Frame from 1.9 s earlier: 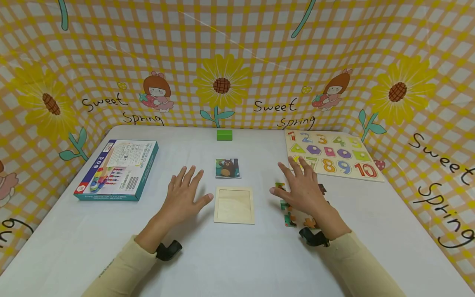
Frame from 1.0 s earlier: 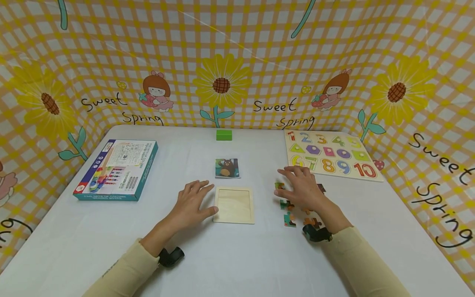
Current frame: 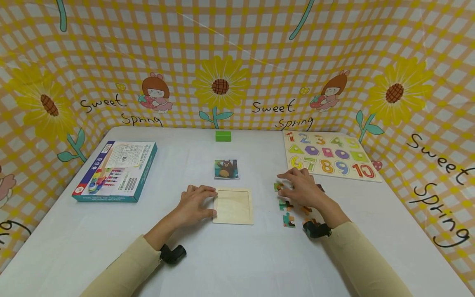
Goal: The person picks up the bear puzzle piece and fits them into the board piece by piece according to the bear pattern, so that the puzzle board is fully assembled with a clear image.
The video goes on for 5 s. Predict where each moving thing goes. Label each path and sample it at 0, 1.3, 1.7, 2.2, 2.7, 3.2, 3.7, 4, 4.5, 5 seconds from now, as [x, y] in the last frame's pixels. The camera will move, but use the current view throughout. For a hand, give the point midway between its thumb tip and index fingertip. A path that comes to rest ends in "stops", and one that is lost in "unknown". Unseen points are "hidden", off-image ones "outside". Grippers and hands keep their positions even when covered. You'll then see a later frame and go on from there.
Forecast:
lime green corner puzzle piece: [278, 187] [279, 187] [279, 187] [278, 187] [271, 186] [257, 187] [240, 192] [233, 195] [227, 197] [225, 196]
right hand: [290, 184] [294, 187] [294, 187] [294, 186] [287, 185] [274, 186] [257, 191] [251, 194] [244, 195] [242, 195]

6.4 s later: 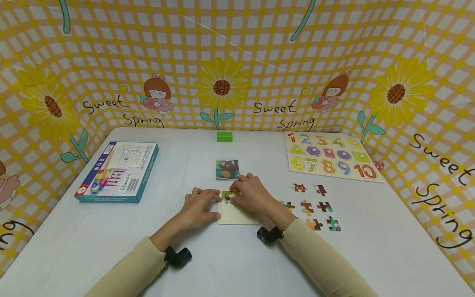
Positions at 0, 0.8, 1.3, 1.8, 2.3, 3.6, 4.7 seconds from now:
brown bear face puzzle piece: [299, 187] [299, 187] [299, 187] [299, 187] [299, 188] [299, 188] [290, 187]
right hand: [244, 195] [266, 191] [291, 189] [307, 187] [312, 187] [313, 187] [303, 187]

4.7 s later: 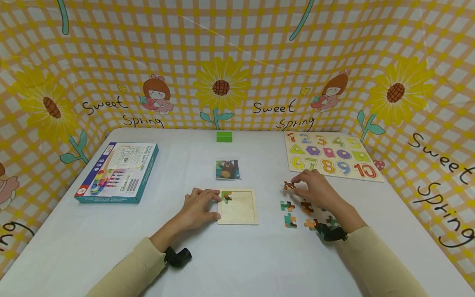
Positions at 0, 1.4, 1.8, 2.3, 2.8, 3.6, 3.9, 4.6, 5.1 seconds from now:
brown bear face puzzle piece: [289, 186] [245, 192] [239, 195] stops
left hand: [234, 208] [234, 208] [234, 208] [234, 208] [234, 208] [238, 197] [243, 194] stops
right hand: [303, 187] [261, 192] [256, 194] [253, 195] stops

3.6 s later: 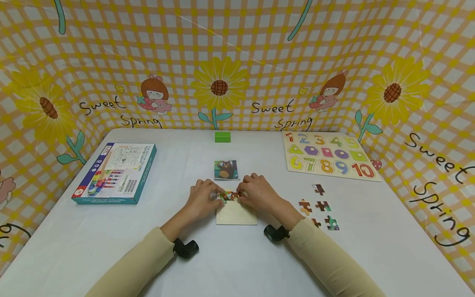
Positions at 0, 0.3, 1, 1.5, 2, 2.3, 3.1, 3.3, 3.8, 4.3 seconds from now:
right hand: [251, 195] [251, 195] [251, 196] [251, 196] [251, 196] [252, 195] [286, 186] [299, 184] [321, 186] [332, 187]

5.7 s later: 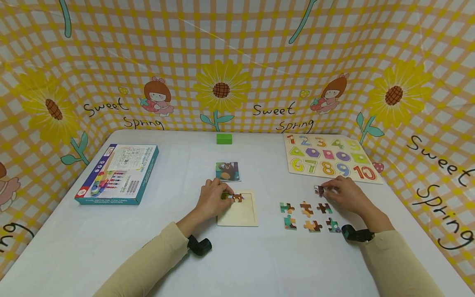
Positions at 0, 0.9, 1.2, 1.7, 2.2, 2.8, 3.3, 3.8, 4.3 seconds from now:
dark brown and purple corner puzzle piece: [319, 191] [295, 190] [282, 192] [261, 193] [251, 196] [247, 198] stops
left hand: [245, 196] [245, 197] [245, 197] [245, 197] [245, 197] [245, 197] [245, 197] [253, 196] [255, 197]
right hand: [334, 190] [310, 190] [297, 191] [277, 192] [267, 195] [263, 197] stops

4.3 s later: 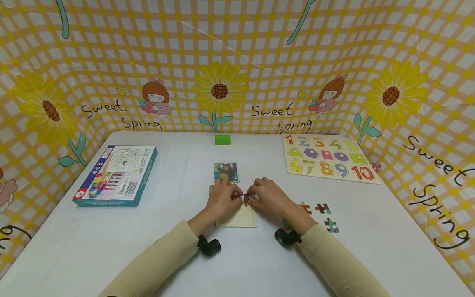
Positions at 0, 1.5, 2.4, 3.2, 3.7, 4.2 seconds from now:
left hand: [254, 197] [240, 197] [234, 205] stops
right hand: [260, 198] [260, 198] [261, 198] [261, 198] [272, 197] [293, 202]

